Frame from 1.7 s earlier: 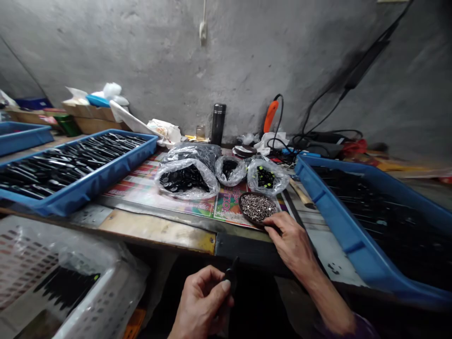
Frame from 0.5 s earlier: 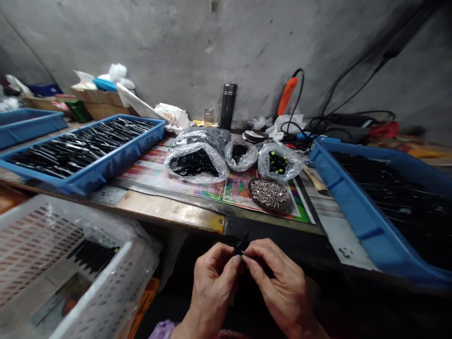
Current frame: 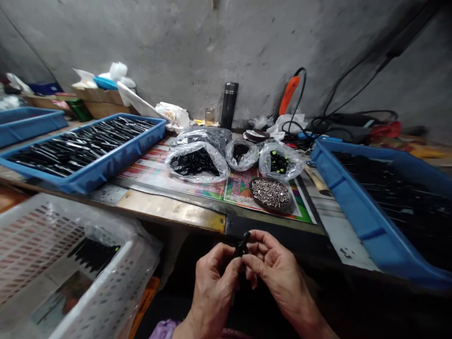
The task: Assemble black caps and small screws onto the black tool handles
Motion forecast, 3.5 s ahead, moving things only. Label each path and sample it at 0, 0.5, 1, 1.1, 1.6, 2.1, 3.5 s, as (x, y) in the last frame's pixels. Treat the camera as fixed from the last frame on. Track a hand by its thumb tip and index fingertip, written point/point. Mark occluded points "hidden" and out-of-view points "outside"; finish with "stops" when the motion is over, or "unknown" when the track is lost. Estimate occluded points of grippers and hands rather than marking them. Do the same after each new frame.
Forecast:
black tool handle: (241, 252) (240, 255) (241, 257) (242, 257) (249, 264) (244, 262) (241, 261)
left hand: (245, 256)/(244, 263) (248, 257)/(244, 267) (250, 260)/(244, 271) (250, 259)/(243, 270) (257, 266)/(247, 277) (253, 264)/(242, 273) (250, 263)/(242, 275)
right hand: (241, 250)/(243, 239) (237, 249)/(241, 256) (238, 251)/(242, 258) (239, 250)/(239, 254) (249, 242)/(248, 259) (242, 253)/(242, 254) (242, 252)/(240, 252)

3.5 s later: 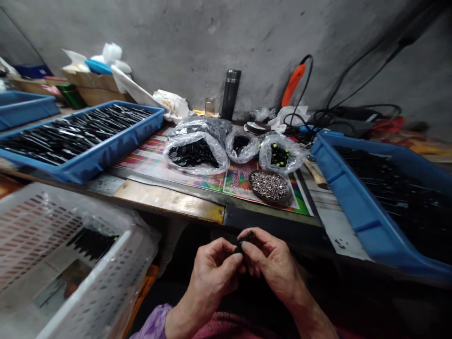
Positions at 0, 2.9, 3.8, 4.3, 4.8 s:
black tool handle: (239, 250) hidden (240, 231) (244, 240) (242, 241)
black cap with green top: hidden hidden (280, 181) (248, 241) (245, 241)
right hand: (240, 242)/(237, 242) (280, 163)/(278, 164) (281, 183)/(282, 182) (250, 241)/(252, 245) (245, 240)/(249, 243)

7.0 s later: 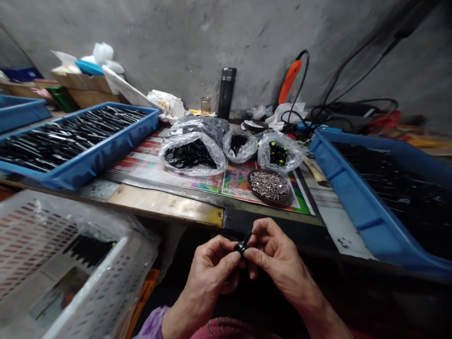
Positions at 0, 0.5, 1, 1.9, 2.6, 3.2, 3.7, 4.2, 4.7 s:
black tool handle: (241, 250) (238, 248) (236, 246) (233, 243) (232, 242) (230, 241) (231, 244) (234, 244) (234, 246)
black cap with green top: (242, 248) (238, 244) (237, 243) (234, 239) (232, 238) (231, 237) (232, 240) (235, 242) (235, 243)
left hand: (243, 252)/(240, 256) (240, 248)/(236, 252) (237, 246)/(235, 250) (234, 245)/(233, 249) (234, 243)/(232, 247) (232, 242)/(231, 247) (235, 244)/(234, 249) (236, 247)/(236, 249) (237, 247)/(236, 249)
right hand: (243, 247)/(254, 236) (249, 251)/(242, 246) (246, 247)/(242, 245) (238, 245)/(240, 241) (238, 242)/(238, 244) (232, 240)/(237, 243) (237, 234)/(243, 217) (239, 235)/(244, 215) (242, 235)/(246, 215)

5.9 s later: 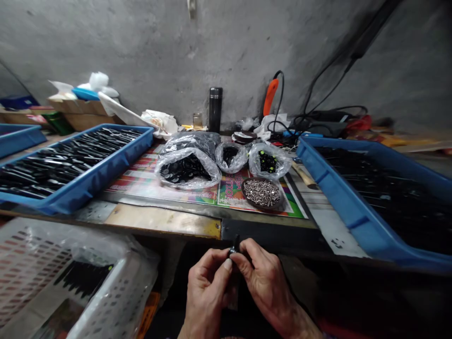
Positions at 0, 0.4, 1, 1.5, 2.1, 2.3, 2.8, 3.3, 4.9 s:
black tool handle: (233, 256) (231, 256) (230, 255) (231, 255) (232, 256) (232, 256) (232, 255) (231, 256) (192, 268)
black cap with green top: (233, 250) (230, 248) (229, 248) (231, 248) (232, 249) (232, 248) (232, 249) (231, 250) (185, 252)
left hand: (235, 257)/(234, 260) (234, 257)/(234, 260) (232, 256)/(232, 259) (234, 257)/(233, 259) (235, 259)/(235, 262) (234, 258)/(233, 261) (235, 259)/(234, 261) (230, 258)/(230, 260) (186, 266)/(181, 249)

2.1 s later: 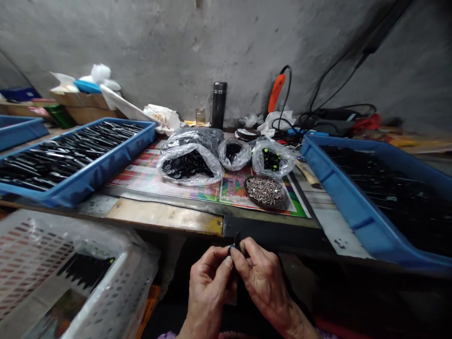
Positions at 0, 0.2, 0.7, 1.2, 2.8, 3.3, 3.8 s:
black tool handle: (234, 252) (234, 253) (234, 252) (233, 253) (194, 263) (194, 268) (197, 264)
black cap with green top: (234, 246) (234, 245) (234, 246) (233, 247) (186, 247) (186, 252) (190, 250)
left hand: (237, 256)/(236, 259) (236, 255)/(235, 258) (237, 256)/(235, 258) (233, 254)/(232, 257) (188, 261)/(182, 245) (202, 270)/(199, 275) (203, 274)/(202, 266)

